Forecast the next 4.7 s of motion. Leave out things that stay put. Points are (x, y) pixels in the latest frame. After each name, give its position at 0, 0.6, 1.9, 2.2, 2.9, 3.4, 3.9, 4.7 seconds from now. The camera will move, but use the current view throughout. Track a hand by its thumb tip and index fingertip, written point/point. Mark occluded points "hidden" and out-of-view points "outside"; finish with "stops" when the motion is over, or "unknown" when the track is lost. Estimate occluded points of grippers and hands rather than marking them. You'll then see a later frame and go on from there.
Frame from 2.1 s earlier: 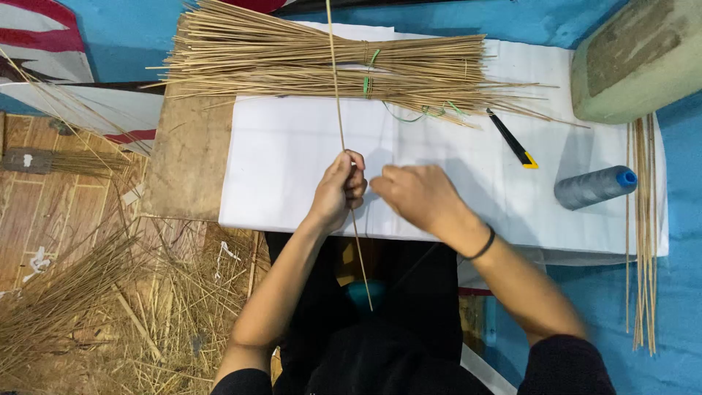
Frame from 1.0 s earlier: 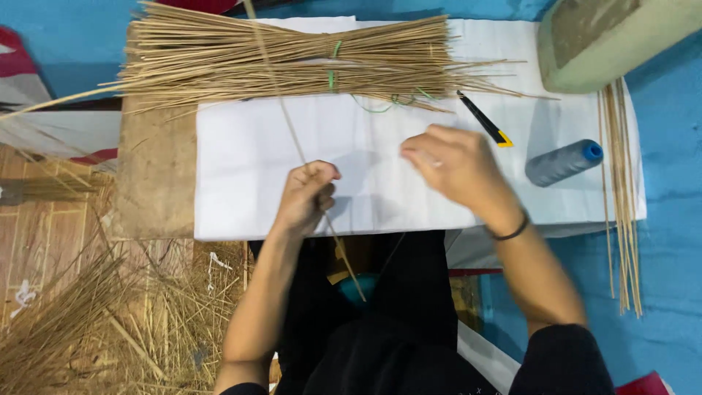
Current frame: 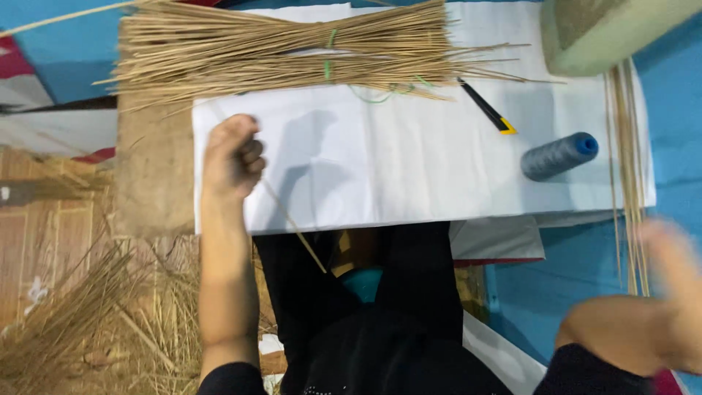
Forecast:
bamboo cross kite frame: (228, 132) (300, 162) (308, 166) (308, 166) (291, 166) (270, 166) (259, 169) (124, 159)
thin grey thread: hidden (390, 259) (396, 274) (398, 279) (389, 273) (390, 264) (393, 261) hidden
left hand: (252, 122)/(254, 130) (320, 177)/(328, 183) (313, 188)/(324, 199) (290, 201)/(285, 179) (277, 130)/(285, 103) (254, 138)/(264, 121) (247, 131)/(251, 125) (26, 155)/(36, 160)

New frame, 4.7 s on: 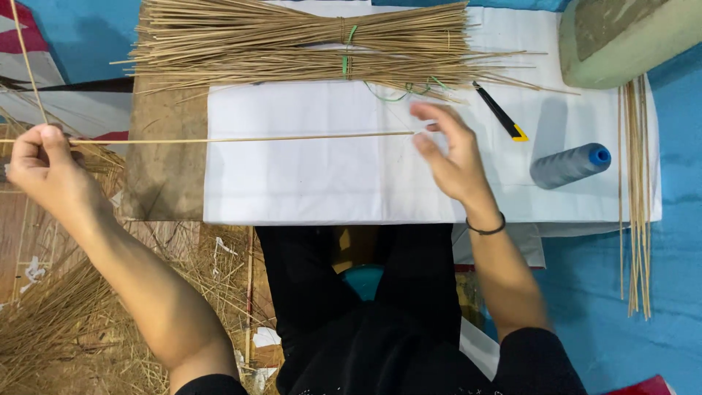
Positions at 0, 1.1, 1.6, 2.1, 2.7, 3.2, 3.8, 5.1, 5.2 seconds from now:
bamboo cross kite frame: (143, 142) (135, 130) (140, 153) (150, 147) (205, 99) (268, 84) (350, 60) (176, 170) (177, 170)
thin grey thread: hidden (382, 136) (384, 147) (385, 150) (447, 177) (432, 189) (426, 194) (411, 178) (406, 179)
left hand: (49, 130)/(58, 136) (364, 151)/(369, 143) (356, 146)/(366, 150) (363, 149)/(372, 155) (418, 162)/(428, 161) (424, 161)/(431, 162) (58, 167)/(64, 164) (375, 176)/(388, 174) (376, 177)/(390, 175)
right hand: (420, 135)/(415, 108) (394, 143)/(378, 151) (415, 184)/(424, 163) (409, 169)/(400, 148) (463, 162)/(454, 148) (445, 161)/(436, 167) (441, 162)/(434, 166) (431, 180)/(437, 149) (409, 187)/(407, 168)

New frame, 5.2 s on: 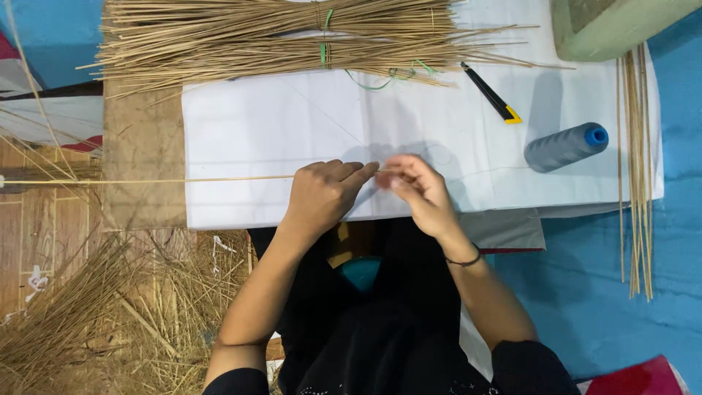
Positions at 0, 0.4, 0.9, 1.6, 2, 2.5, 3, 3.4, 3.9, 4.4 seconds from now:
bamboo cross kite frame: (143, 181) (143, 178) (139, 189) (142, 162) (145, 175) (144, 183) (141, 188) (140, 190) (140, 188) (142, 194)
left hand: (357, 173)/(372, 170) (354, 173)/(368, 171) (359, 176)/(364, 176) (370, 181)/(369, 180) (366, 181)/(371, 178) (371, 177)/(383, 173) (364, 173)/(378, 169) stops
right hand: (393, 182)/(390, 161) (394, 178)/(391, 175) (384, 183)/(379, 182) (389, 177)/(381, 178) (387, 188)/(383, 191) (396, 197)/(384, 187) (402, 197)/(383, 197) (383, 183)/(380, 179) (382, 173)/(388, 157) (380, 178)/(382, 161)

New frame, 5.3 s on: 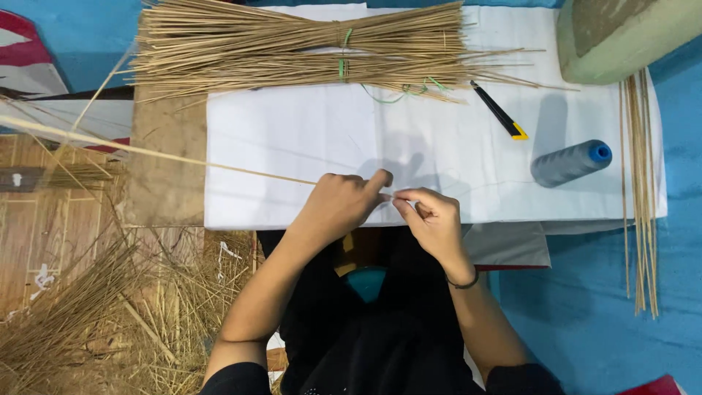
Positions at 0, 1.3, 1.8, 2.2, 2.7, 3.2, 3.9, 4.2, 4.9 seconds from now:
bamboo cross kite frame: (154, 154) (258, 108) (284, 85) (313, 98) (345, 119) (368, 140) (361, 154) stops
thin grey thread: (393, 197) (423, 202) (365, 249) (374, 240) (381, 239) hidden hidden hidden hidden
left hand: (382, 197)/(379, 184) (217, 78)/(200, 79) (275, 67)/(293, 74) (311, 95)/(327, 103) (344, 120)/(358, 129) (368, 165)/(382, 173) (365, 183)/(375, 198) (340, 146)/(340, 139) (343, 125)/(358, 108)
right hand: (397, 202)/(394, 197) (373, 225)/(369, 226) (383, 251)/(386, 249) (399, 216)/(397, 214) (411, 184)/(432, 187) (387, 112)/(387, 111) (363, 109)/(365, 112) (360, 109)/(365, 113) (371, 110)/(371, 111)

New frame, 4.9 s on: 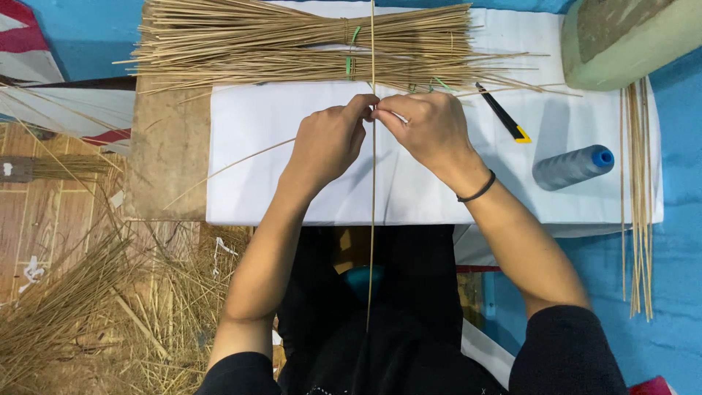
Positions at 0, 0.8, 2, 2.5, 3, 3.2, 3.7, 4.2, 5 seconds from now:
bamboo cross kite frame: (374, 154) (366, 152) (348, 155) (318, 162) (298, 164) stops
thin grey thread: hidden (437, 263) (430, 260) (427, 250) (429, 253) (432, 251) (427, 251) stops
left hand: (353, 125)/(369, 108) (344, 125)/(361, 103) (323, 121)/(333, 88) (468, 130)/(480, 109) (472, 134)/(483, 125) (470, 135)/(477, 134) (469, 132)/(472, 133) (466, 131)/(469, 132) (461, 131)/(473, 133)
right hand: (383, 111)/(382, 111) (537, 154)/(575, 115) (533, 151)/(526, 144) (503, 139)/(489, 135) (492, 137)/(497, 127) (498, 136)/(503, 125) (491, 132)/(500, 123) (487, 130)/(493, 127) (489, 134)/(489, 134)

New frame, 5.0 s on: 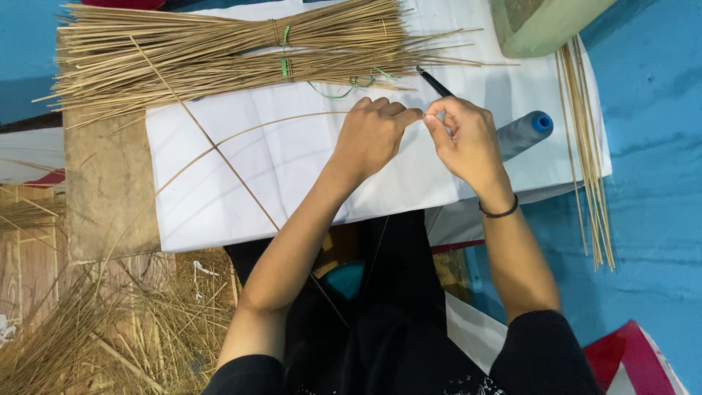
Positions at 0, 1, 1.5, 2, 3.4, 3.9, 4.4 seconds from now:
left hand: (403, 118)/(416, 118) (403, 117)/(405, 118) stops
right hand: (430, 117)/(429, 117) (411, 127)/(410, 124) (422, 136)/(415, 126) (437, 129)/(426, 128) (410, 119)/(417, 101) (410, 121)/(414, 104) (411, 136)/(424, 132)

